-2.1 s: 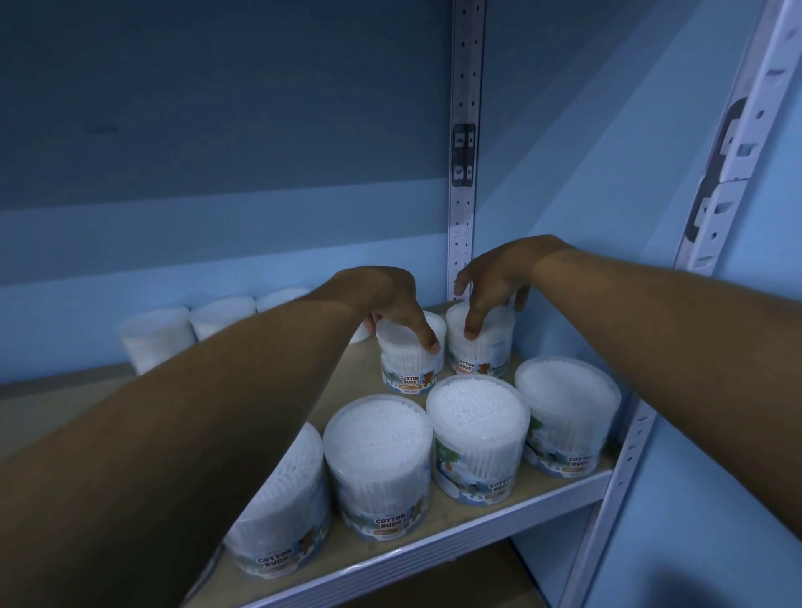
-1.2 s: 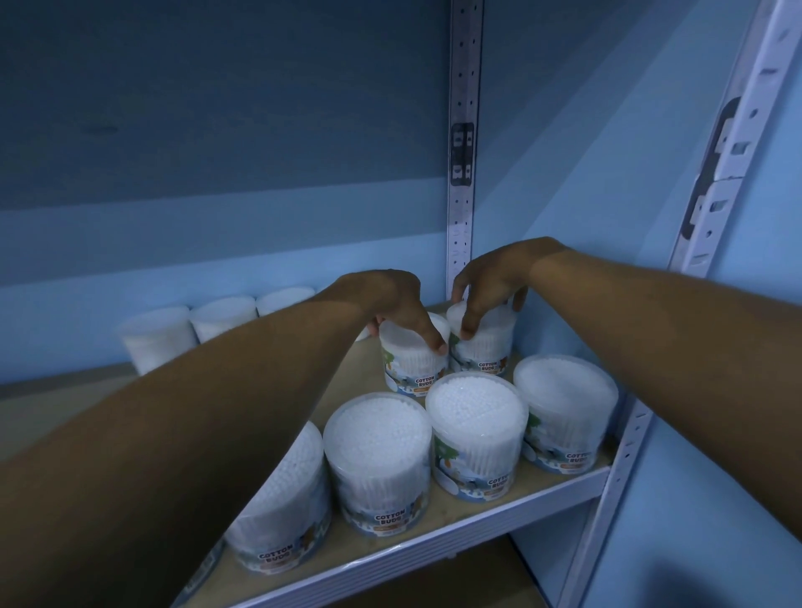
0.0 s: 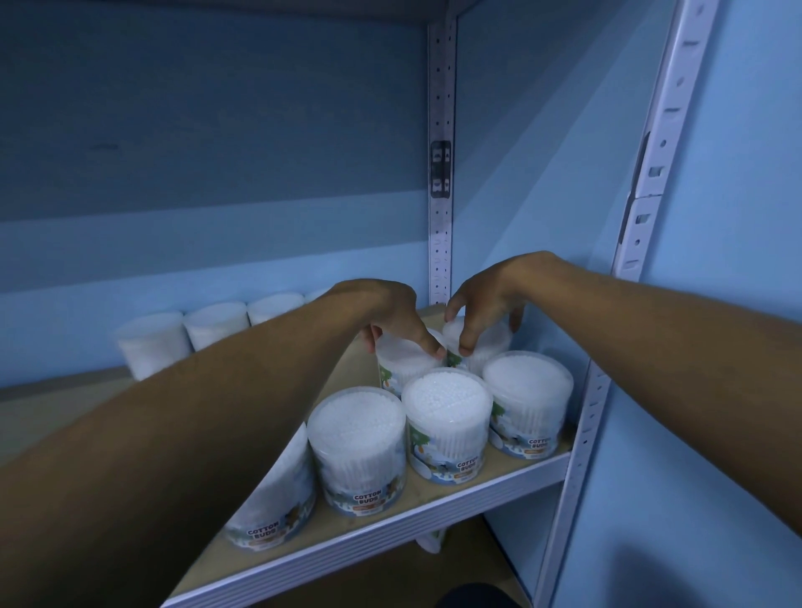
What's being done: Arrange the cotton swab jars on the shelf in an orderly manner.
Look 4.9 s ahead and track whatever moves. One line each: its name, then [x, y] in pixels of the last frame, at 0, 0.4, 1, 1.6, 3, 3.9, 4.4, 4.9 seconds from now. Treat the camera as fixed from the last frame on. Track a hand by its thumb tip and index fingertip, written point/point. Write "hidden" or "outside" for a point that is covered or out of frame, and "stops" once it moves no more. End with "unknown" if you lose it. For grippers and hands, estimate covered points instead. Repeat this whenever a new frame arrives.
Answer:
cotton swab jar: [276, 308] [276, 308] [276, 308] [276, 308] [274, 338] [264, 367] [265, 365] [259, 369]
cotton swab jar: hidden hidden hidden [326, 314] [332, 326] [327, 353] stops
left hand: [445, 354]/[404, 338] [446, 358]/[406, 340] [424, 334]/[391, 317] [312, 332]/[302, 298] [296, 319]/[291, 293] [274, 363]/[279, 317] [280, 362]/[265, 313] [288, 358]/[256, 322]
right hand: [463, 359]/[451, 327] [466, 361]/[454, 329] [445, 337]/[437, 308] [372, 326]/[366, 294] [320, 321]/[314, 288] [315, 361]/[306, 318] [311, 351]/[325, 308] [320, 356]/[313, 297]

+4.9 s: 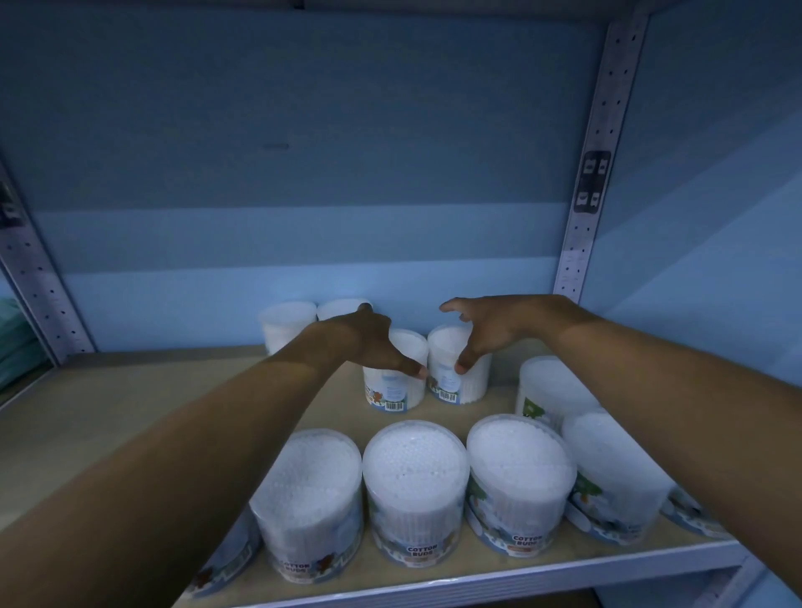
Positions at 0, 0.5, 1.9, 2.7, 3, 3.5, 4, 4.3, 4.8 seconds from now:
cotton swab jar: [396, 374] [394, 375] [393, 380] [393, 385] [393, 391] [396, 395] [399, 400] stops
cotton swab jar: [459, 366] [458, 368] [459, 373] [459, 377] [461, 385] [470, 390] [476, 393] [479, 394] [468, 409]
left hand: [426, 368]/[388, 324] [414, 365]/[394, 311] [416, 374]/[383, 345] [419, 384]/[410, 339] [423, 392]/[407, 357] [432, 388]/[395, 352] [441, 402]/[393, 366] [443, 404]/[390, 372] [426, 378]/[379, 364]
right hand: [455, 370]/[444, 306] [455, 365]/[448, 313] [449, 373]/[444, 315] [454, 376]/[427, 335] [453, 385]/[428, 342] [456, 402]/[433, 356] [465, 416]/[439, 365] [463, 421]/[440, 370] [448, 387]/[441, 347]

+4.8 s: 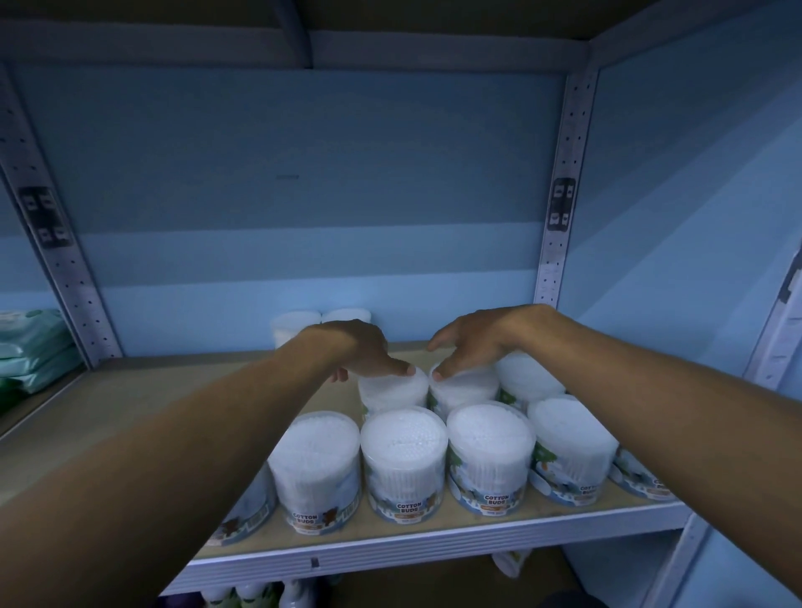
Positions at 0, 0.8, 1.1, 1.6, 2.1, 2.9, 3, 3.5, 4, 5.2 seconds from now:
cotton swab jar: [296, 327] [296, 327] [287, 342] [288, 340] [286, 346] [258, 386] [255, 389] [246, 389] [236, 392] [237, 396]
cotton swab jar: [347, 316] [347, 316] [336, 333] [340, 335] [338, 344] [327, 379] [324, 382] [317, 381] stops
left hand: [414, 369]/[375, 361] [321, 341]/[313, 313] [319, 336]/[314, 318] [317, 326]/[313, 307] [315, 335]/[312, 316] [300, 372]/[301, 351] [298, 376]/[301, 354] [287, 380]/[281, 336] [291, 375]/[253, 361] [282, 391]/[276, 359]
right hand: [432, 377]/[429, 346] [352, 343]/[360, 306] [334, 334]/[345, 300] [331, 330]/[338, 305] [332, 342]/[336, 313] [316, 378]/[323, 348] [318, 378]/[321, 351] [309, 387]/[314, 338] [312, 387]/[309, 330] [309, 385]/[312, 347]

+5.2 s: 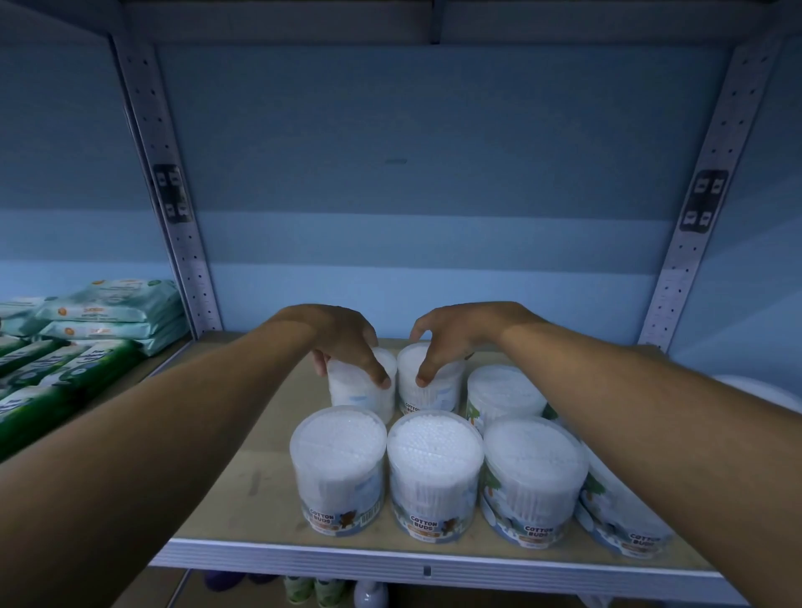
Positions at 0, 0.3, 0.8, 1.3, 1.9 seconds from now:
left hand: [389, 383]/[375, 348] [399, 380]/[375, 346] [394, 383]/[370, 353] [393, 392]/[370, 352] [390, 397]/[366, 362]
right hand: [417, 380]/[414, 340] [413, 384]/[407, 336] [416, 384]/[409, 344] [407, 392]/[398, 350] [400, 406]/[397, 363]

